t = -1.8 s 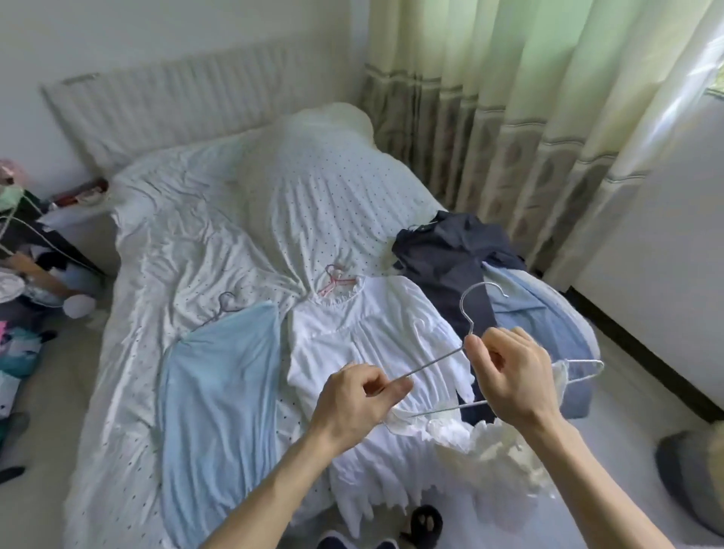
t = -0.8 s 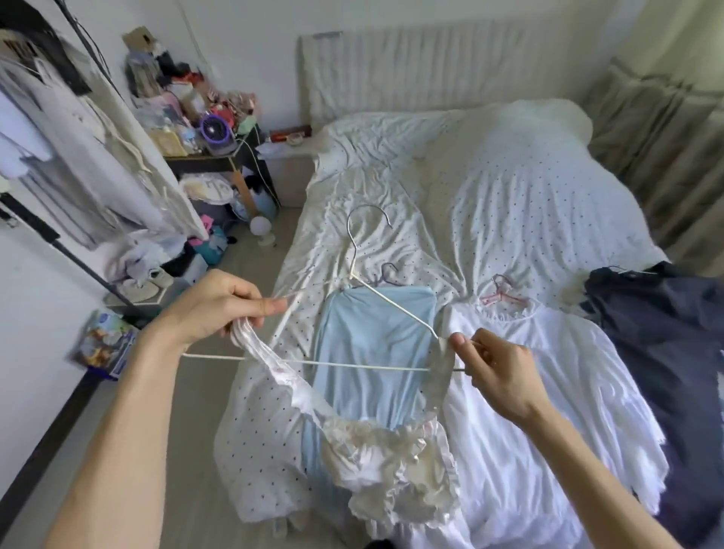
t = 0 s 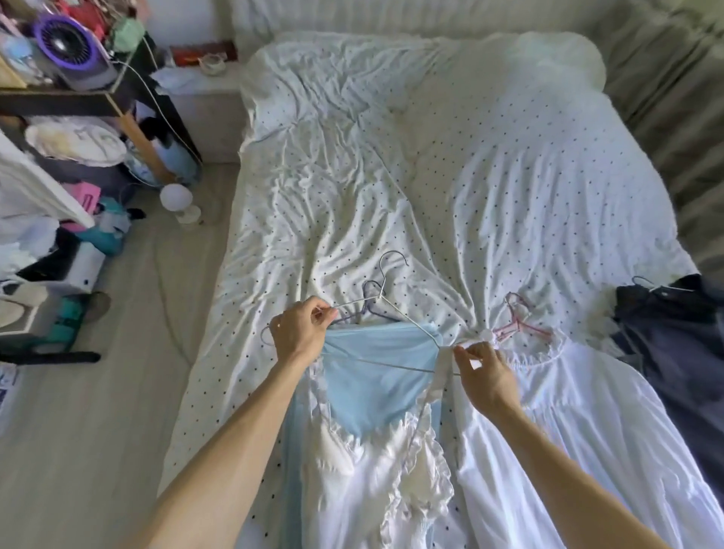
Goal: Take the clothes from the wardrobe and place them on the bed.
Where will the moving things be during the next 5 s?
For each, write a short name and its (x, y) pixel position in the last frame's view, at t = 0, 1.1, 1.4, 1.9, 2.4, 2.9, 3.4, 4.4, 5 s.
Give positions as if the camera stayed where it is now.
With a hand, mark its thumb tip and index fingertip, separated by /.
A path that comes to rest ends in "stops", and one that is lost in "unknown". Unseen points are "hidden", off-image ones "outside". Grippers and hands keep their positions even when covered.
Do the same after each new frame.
white ruffled-strap dress on hanger: (373, 475) (377, 467) (463, 545) hidden hidden hidden hidden hidden hidden
left hand: (336, 307)/(329, 312) (344, 335)/(342, 324) (448, 386)/(447, 365) outside unknown
right hand: (458, 351)/(464, 356) (431, 438)/(432, 421) (589, 507)/(579, 477) outside unknown

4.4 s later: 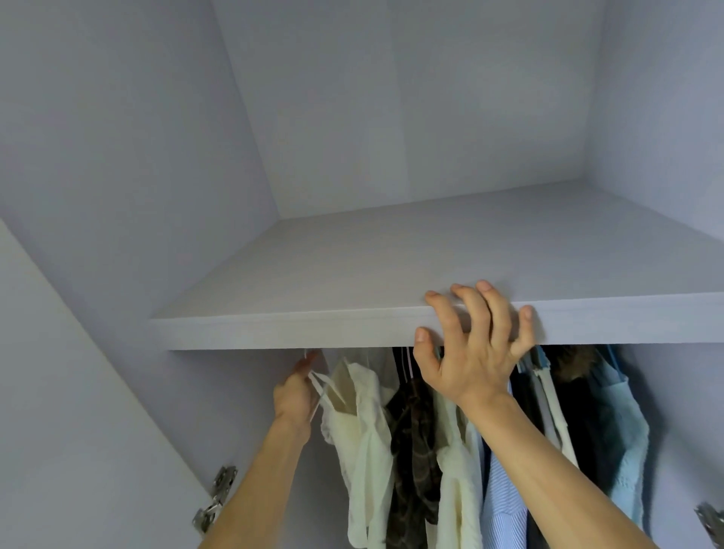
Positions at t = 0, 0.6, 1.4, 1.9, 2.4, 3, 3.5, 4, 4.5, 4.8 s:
cream thin-strap dress on wire hanger: (339, 424) (304, 541) outside hidden hidden hidden hidden hidden hidden hidden
left hand: (319, 360)/(322, 369) (234, 483)/(247, 469) unknown
right hand: (429, 317)/(437, 285) (404, 354)/(422, 307) outside unknown

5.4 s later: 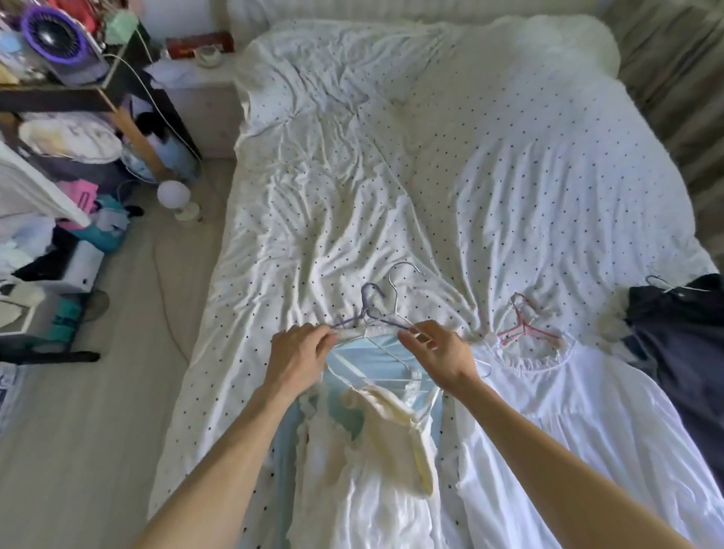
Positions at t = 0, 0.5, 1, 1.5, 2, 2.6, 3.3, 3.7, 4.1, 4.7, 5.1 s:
cream thin-strap dress on wire hanger: (387, 475) (389, 468) (382, 450) (383, 457) (363, 458) stops
left hand: (334, 333)/(327, 343) (316, 358)/(310, 355) (319, 316)/(305, 315) (331, 331)/(317, 330) (363, 350)/(354, 330) outside unknown
right hand: (401, 332)/(411, 340) (419, 380)/(422, 367) (431, 345)/(438, 350) (423, 360)/(432, 341) (455, 381)/(456, 363) outside unknown

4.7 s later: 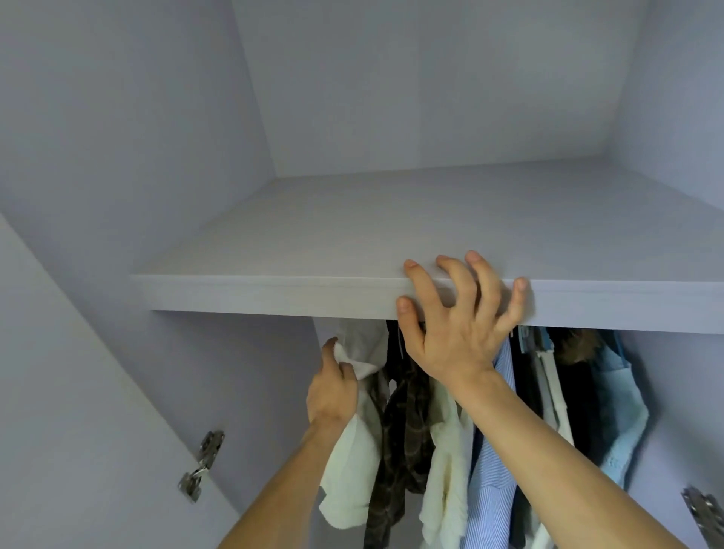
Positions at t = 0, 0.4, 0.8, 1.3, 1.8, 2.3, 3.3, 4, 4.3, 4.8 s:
white pleated skirt on hanger: (354, 436) (327, 448) (337, 443) outside outside hidden hidden hidden hidden hidden
left hand: (342, 362)/(335, 335) (324, 341)/(329, 335) (304, 342)/(309, 334) (236, 544)/(249, 523) unknown
right hand: (410, 287)/(420, 256) (410, 288)/(420, 258) (409, 289)/(419, 258) (322, 463)/(329, 409) outside unknown

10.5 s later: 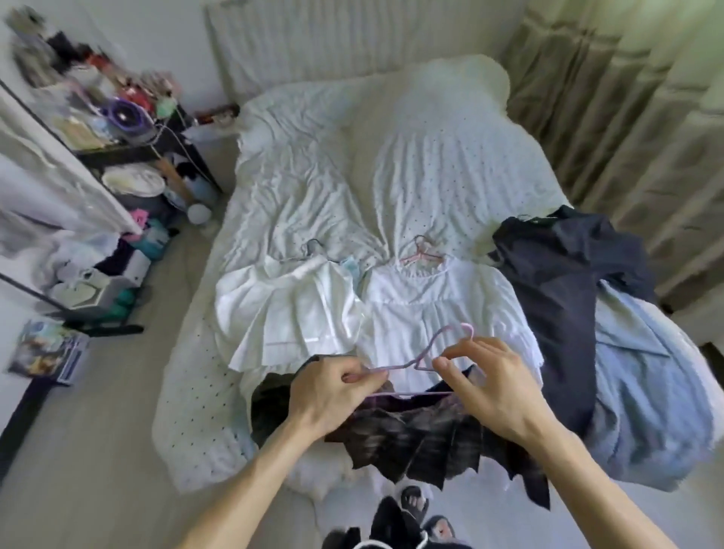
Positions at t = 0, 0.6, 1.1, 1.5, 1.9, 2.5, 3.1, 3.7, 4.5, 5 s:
brown plaid pleated skirt on pink hanger: (413, 436) (253, 391) (260, 309) (270, 297) (269, 312) (269, 312) hidden hidden hidden hidden
left hand: (387, 369)/(344, 392) (192, 296)/(148, 337) (226, 209)/(226, 217) (260, 214)/(259, 217) (294, 293)/(291, 278) (314, 273)/(314, 265) (611, 347)/(642, 317) unknown
right hand: (439, 359)/(441, 364) (359, 326)/(356, 319) (314, 262)/(319, 259) (303, 261)/(323, 250) (311, 314)/(336, 296) (349, 276)/(355, 268) outside unknown

